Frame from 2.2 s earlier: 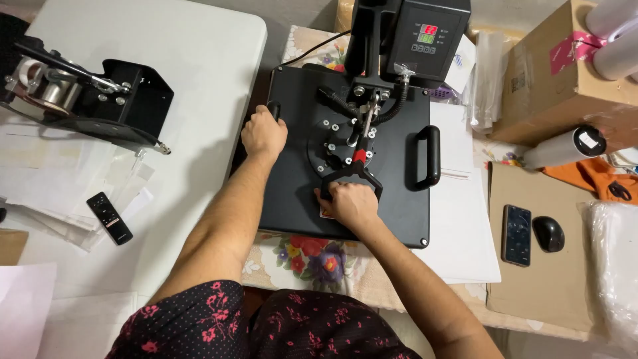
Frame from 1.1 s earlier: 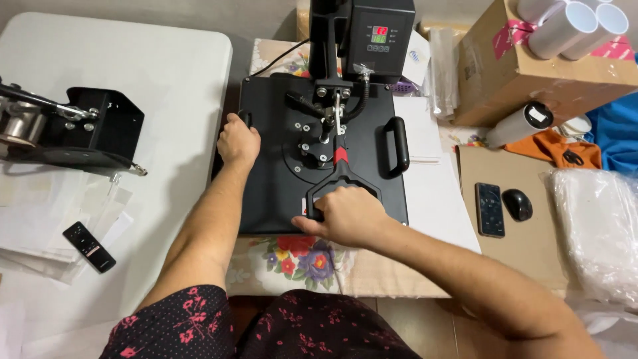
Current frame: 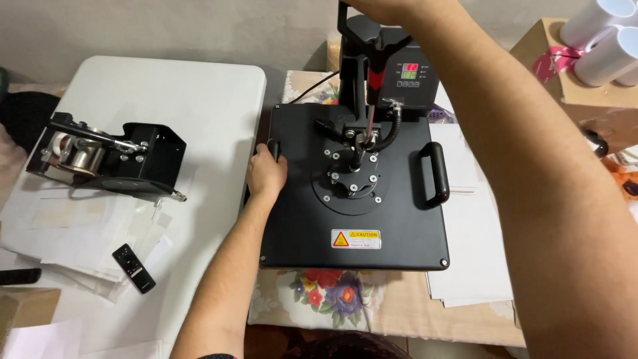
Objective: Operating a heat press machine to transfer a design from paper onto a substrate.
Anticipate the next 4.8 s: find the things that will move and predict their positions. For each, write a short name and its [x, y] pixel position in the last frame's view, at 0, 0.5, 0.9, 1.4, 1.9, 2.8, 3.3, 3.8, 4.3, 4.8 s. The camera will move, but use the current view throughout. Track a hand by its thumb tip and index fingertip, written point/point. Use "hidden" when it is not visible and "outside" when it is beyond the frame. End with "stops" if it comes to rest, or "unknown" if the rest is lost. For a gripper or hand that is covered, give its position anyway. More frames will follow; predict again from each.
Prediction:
black heat press swing head with lever: [354, 182] [354, 182] [350, 181] [348, 181] [284, 150] [253, 98] [252, 149] stops
brown Teflon sheet: hidden hidden hidden hidden [385, 210] [385, 210] [342, 205] [346, 204] [348, 226] outside
left hand: [280, 157]/[269, 157] [280, 155]/[269, 157] [278, 154]/[266, 156] [233, 178]/[227, 172] [196, 265]/[187, 263] [209, 263]/[200, 260] [260, 188]/[258, 190] [271, 186]/[267, 185] [258, 218]/[254, 216] outside

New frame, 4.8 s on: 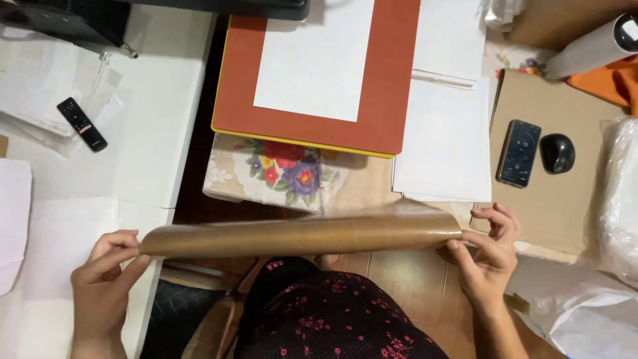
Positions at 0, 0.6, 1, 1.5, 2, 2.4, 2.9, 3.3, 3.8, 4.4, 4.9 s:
brown Teflon sheet: [299, 235] [307, 177] [295, 174] stops
white paper sheet: [314, 55] [314, 55] [314, 55] [301, 53] [264, 51] [276, 59] [269, 54] [265, 58] [232, 115] [222, 105] [126, 146]
left hand: [146, 259]/[143, 253] [228, 129]/[225, 128] [194, 121]/[198, 121] [174, 128]/[180, 128] [184, 108]/[193, 111] [206, 101]/[209, 106] [209, 99]/[210, 103] [212, 110]/[210, 113] [183, 185]/[187, 189] [184, 172]/[185, 175] [119, 216]/[122, 218]
right hand: [452, 240]/[455, 237] [393, 147]/[395, 149] [430, 55]/[393, 73] outside/[349, 33] [344, 9]/[308, 47] [412, 51]/[379, 68] [409, 61]/[379, 77] [399, 66]/[375, 81] [305, 64]/[306, 76] [291, 45]/[299, 48] [208, 68]/[209, 67]

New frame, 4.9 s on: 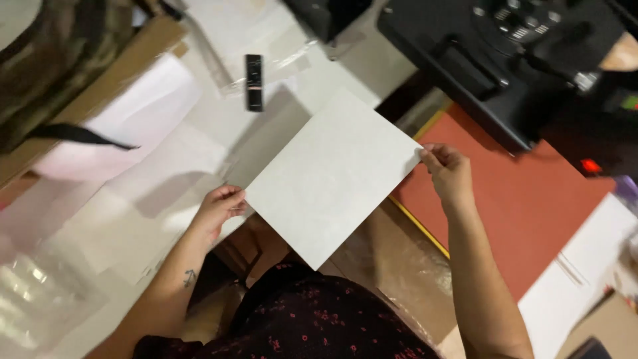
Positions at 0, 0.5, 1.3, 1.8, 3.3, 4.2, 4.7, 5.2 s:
white paper sheet: [332, 177] [182, 216] [149, 144] stops
white paper sheet: [553, 314] [553, 314] [553, 314] [553, 314] [495, 297] [575, 351] [493, 252] [455, 164]
left hand: [245, 193]/[243, 192] [102, 236]/[100, 237] [362, 242]/[368, 230] outside/[545, 352] outside/[495, 349] [528, 351]/[520, 350] [467, 271]/[468, 239] [418, 186]/[406, 169]
right hand: [423, 152]/[421, 149] [227, 171]/[232, 171] [384, 280]/[384, 265] outside outside outside [521, 344]/[524, 333] [479, 241]/[475, 237]

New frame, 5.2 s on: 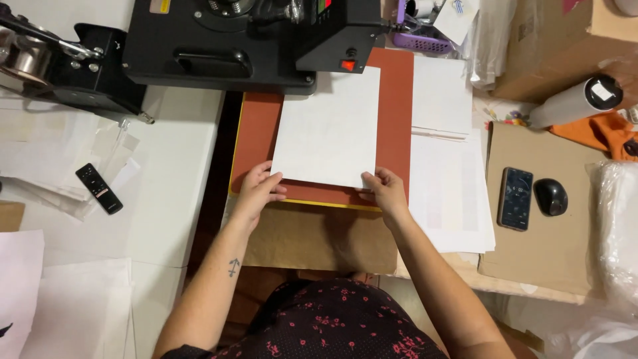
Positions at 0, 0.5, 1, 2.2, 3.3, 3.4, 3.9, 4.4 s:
black heat press swing head with lever: [227, 30] [227, 30] [227, 30] [227, 30] [227, 30] [227, 30] [237, 20] [245, 35]
brown Teflon sheet: [319, 239] [319, 239] [319, 239] [313, 177] [321, 135] stops
white paper sheet: [327, 125] [333, 112] [333, 112] [333, 112] hidden hidden hidden hidden
left hand: [279, 174]/[270, 165] [271, 173]/[256, 154] [228, 268]/[248, 247] [218, 154]/[216, 150] [235, 158]/[231, 153] [236, 157]/[230, 152] [204, 199]/[203, 193] [138, 189]/[138, 186]
right hand: [365, 174]/[366, 171] [373, 169]/[385, 161] [383, 280]/[377, 265] [391, 111]/[398, 110] [415, 49]/[426, 28] [427, 34]/[443, 19] [158, 74]/[175, 54] [205, 108]/[215, 92]

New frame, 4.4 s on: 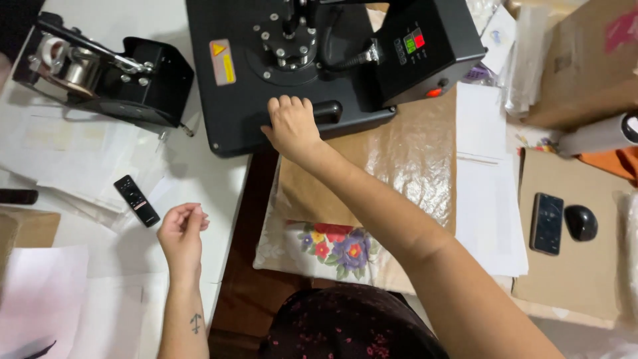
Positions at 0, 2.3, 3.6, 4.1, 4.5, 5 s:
black heat press swing head with lever: [289, 55] [375, 134] [376, 137] [362, 135] [352, 134] [347, 129]
left hand: [197, 209]/[197, 206] [308, 107]/[295, 73] [322, 110]/[302, 86] [425, 150]/[393, 154] [412, 155]/[397, 166] [410, 158]/[397, 163]
right hand: [265, 131]/[277, 116] [388, 87]/[459, 67] [353, 188]/[379, 199] [363, 194]/[374, 202] [371, 195]/[376, 201] [364, 197]/[373, 201]

